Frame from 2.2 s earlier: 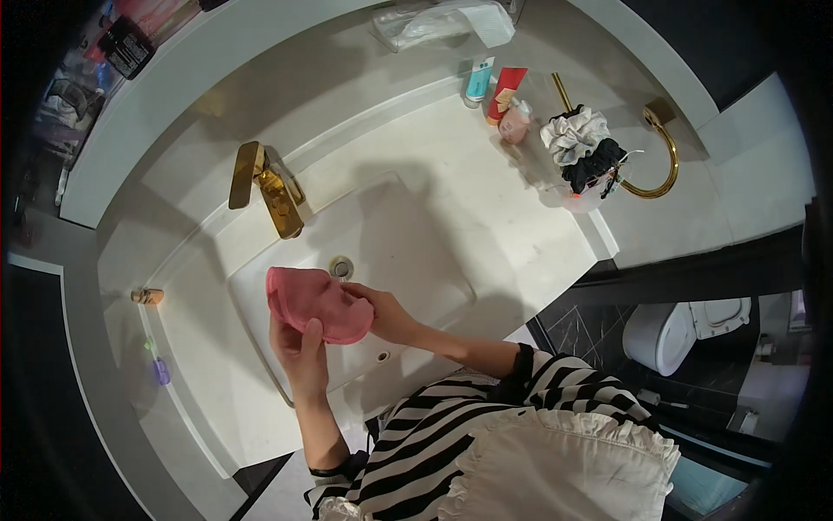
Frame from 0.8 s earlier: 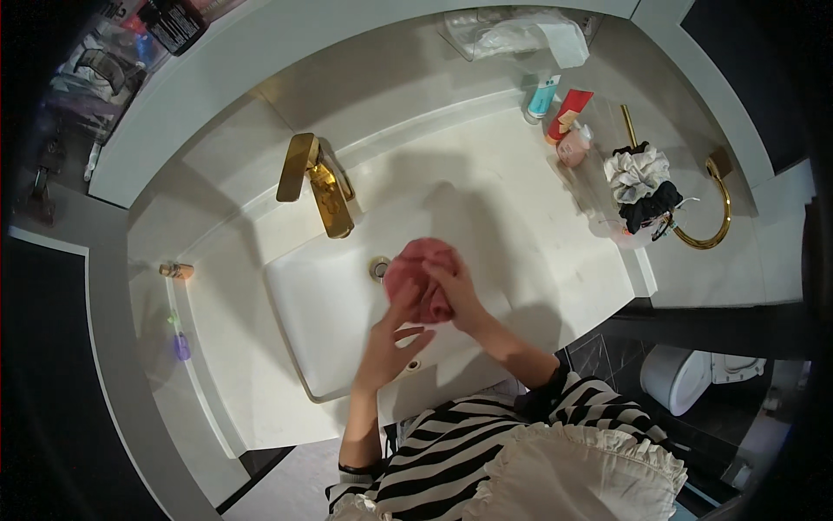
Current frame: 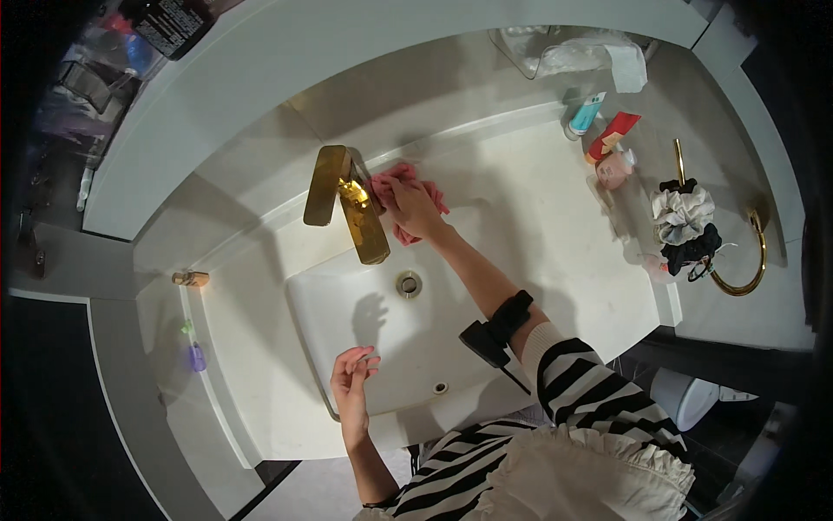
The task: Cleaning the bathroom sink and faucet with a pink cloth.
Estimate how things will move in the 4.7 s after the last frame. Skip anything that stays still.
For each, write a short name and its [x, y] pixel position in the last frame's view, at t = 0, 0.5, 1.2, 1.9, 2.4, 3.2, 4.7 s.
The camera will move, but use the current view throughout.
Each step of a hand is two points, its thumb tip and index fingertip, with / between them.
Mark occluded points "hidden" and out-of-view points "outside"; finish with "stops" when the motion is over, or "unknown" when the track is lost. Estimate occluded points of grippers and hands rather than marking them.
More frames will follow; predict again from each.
pink cloth: [407, 198] [405, 204] [538, 162] [396, 196] [553, 151] [542, 159] [541, 171]
left hand: [361, 360]/[362, 349] [355, 359]/[358, 351] [339, 371]/[342, 363] [339, 366]/[336, 358] [330, 367]/[331, 360] [340, 361]/[340, 354] [336, 362]/[337, 355]
right hand: [385, 197]/[385, 183] [390, 204]/[393, 193] [542, 151]/[551, 139] [379, 204]/[382, 192] [533, 151]/[538, 143] [531, 155]/[542, 140] [515, 156]/[539, 132]

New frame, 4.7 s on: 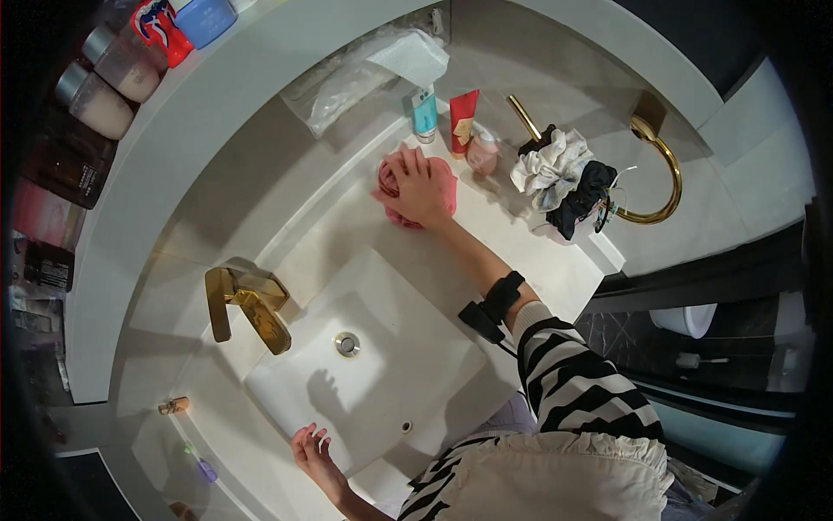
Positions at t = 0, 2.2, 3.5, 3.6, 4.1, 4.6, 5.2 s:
pink cloth: [416, 190] [365, 366] [331, 391] [320, 389] [279, 422] [286, 425] [290, 425]
left hand: [305, 437]/[305, 430] [326, 405]/[336, 387] [304, 379]/[313, 383] [290, 375]/[305, 381] [240, 427]/[259, 413] [246, 429]/[263, 420] [248, 427]/[266, 417]
right hand: [386, 188]/[398, 155] [356, 337]/[336, 353] [227, 326]/[241, 336] [223, 321]/[237, 333] [242, 284]/[257, 308] [330, 346]/[331, 363] [348, 370]/[351, 379]

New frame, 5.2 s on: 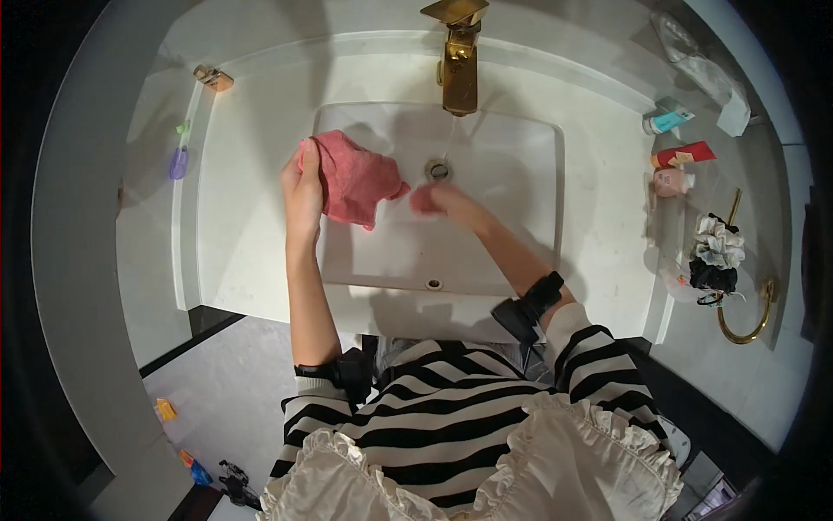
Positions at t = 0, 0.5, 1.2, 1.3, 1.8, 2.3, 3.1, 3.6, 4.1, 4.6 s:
pink cloth: [353, 178] [357, 180] [366, 163] [364, 146] [350, 148] [421, 166] [451, 184] [444, 176] stops
left hand: [308, 140]/[333, 149] [316, 142]/[340, 154] [327, 116]/[351, 129] [318, 104]/[348, 113] [305, 108]/[341, 105] [383, 148]/[389, 145] [442, 149]/[455, 158] [441, 163]/[441, 165] [413, 185]/[414, 170] [419, 176]/[407, 160]
right hand: [426, 189]/[415, 199] [469, 146]/[463, 162] [439, 177]/[425, 186] [446, 152]/[430, 154] [450, 157]/[438, 156] [458, 151]/[456, 148] [452, 148]/[453, 150] [450, 147]/[457, 149] [466, 154]/[477, 154] [473, 140]/[467, 137]

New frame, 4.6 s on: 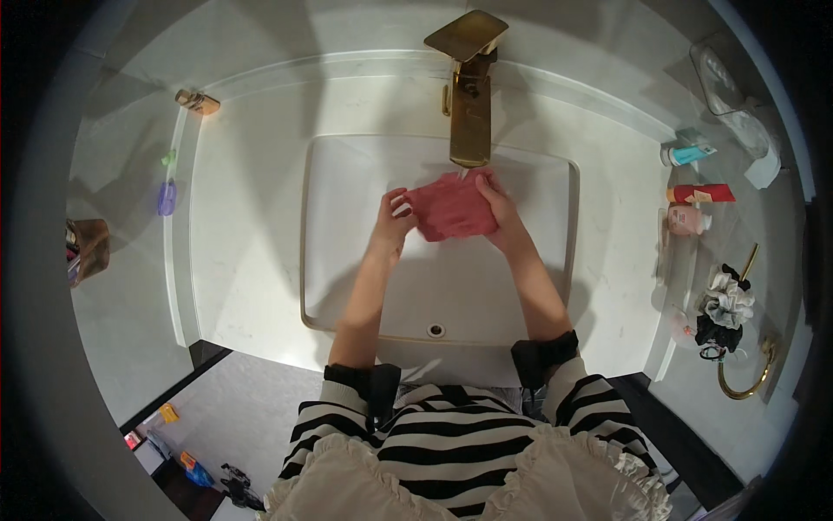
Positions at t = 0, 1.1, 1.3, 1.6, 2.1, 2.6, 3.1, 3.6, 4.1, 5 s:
left hand: [420, 211]/[407, 191] [420, 214]/[420, 190] [425, 209]/[424, 190] [433, 202]/[431, 193] [424, 177]/[443, 176] [440, 175]/[444, 185] [437, 187]/[450, 197] [436, 180]/[449, 188] [436, 187]/[437, 193] [442, 183]/[455, 191]
right hand: [479, 175]/[473, 170] [460, 207]/[461, 195] [452, 191]/[451, 182] [453, 201]/[449, 188] [478, 170]/[469, 170] [451, 172]/[455, 178] [459, 182]/[460, 178] [446, 179]/[453, 194] [451, 182]/[463, 184] [449, 175]/[456, 186]

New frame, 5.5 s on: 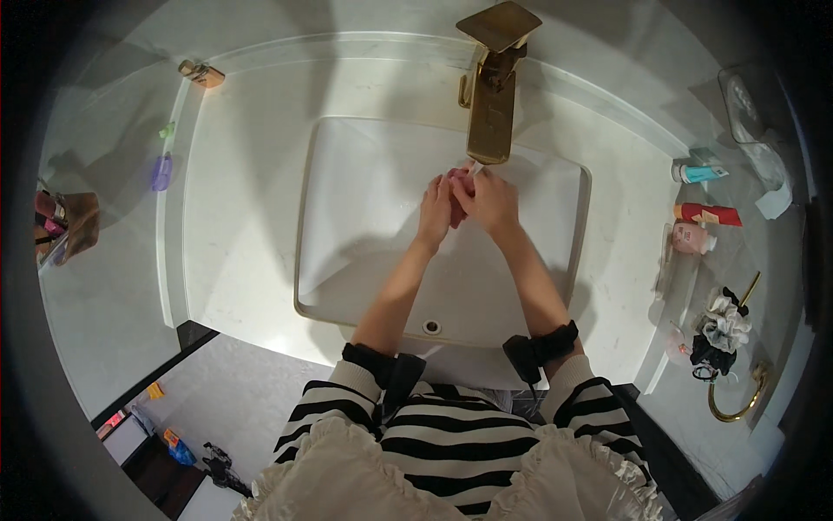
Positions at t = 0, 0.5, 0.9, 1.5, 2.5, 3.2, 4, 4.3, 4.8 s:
pink cloth: [458, 197] [457, 210] [455, 210] [473, 201] [428, 229] [445, 237] [485, 267] [403, 239] [391, 232]
left hand: [447, 180]/[460, 188] [439, 167]/[459, 176] [440, 177]/[448, 183] [461, 169]/[479, 179] [413, 198]/[431, 207] [416, 215]/[408, 212] [477, 259]/[477, 226] [408, 220]/[412, 220] [397, 217]/[402, 215]
right hand: [457, 183]/[468, 172] [450, 178]/[457, 180] [452, 175]/[457, 191] [520, 209]/[516, 196] [468, 235]/[480, 207] [476, 242]/[488, 228] [496, 286]/[495, 266] [467, 212]/[460, 192] [447, 215]/[445, 185]

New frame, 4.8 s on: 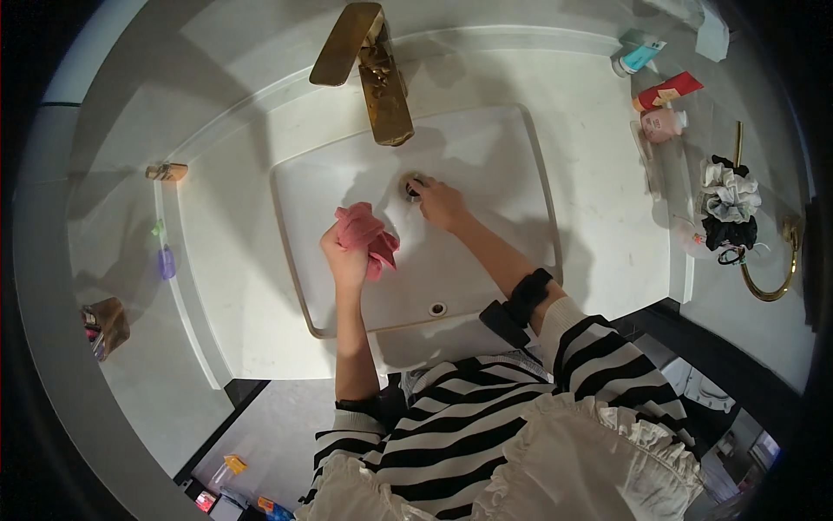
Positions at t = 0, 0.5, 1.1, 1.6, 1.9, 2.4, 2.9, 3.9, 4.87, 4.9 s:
pink cloth: [366, 237] [392, 221] [409, 205] [398, 210] [410, 207] [420, 210] [422, 219] [442, 236] [440, 247] [441, 247]
left hand: [366, 222]/[369, 218] [399, 226]/[395, 217] [409, 214]/[397, 201] [380, 198]/[373, 176] [384, 214]/[380, 194] [418, 225]/[412, 192] [415, 225]/[411, 200] [433, 235]/[431, 225] [430, 257]/[432, 231] [431, 255]/[433, 228]
right hand: [425, 204]/[412, 177] [406, 239]/[397, 207] [427, 208]/[427, 192] [409, 253]/[405, 228] [437, 228]/[444, 218] [434, 229]/[431, 201] [425, 252]/[424, 186] [439, 258]/[443, 247] [443, 266]/[443, 247] [443, 265]/[443, 246]

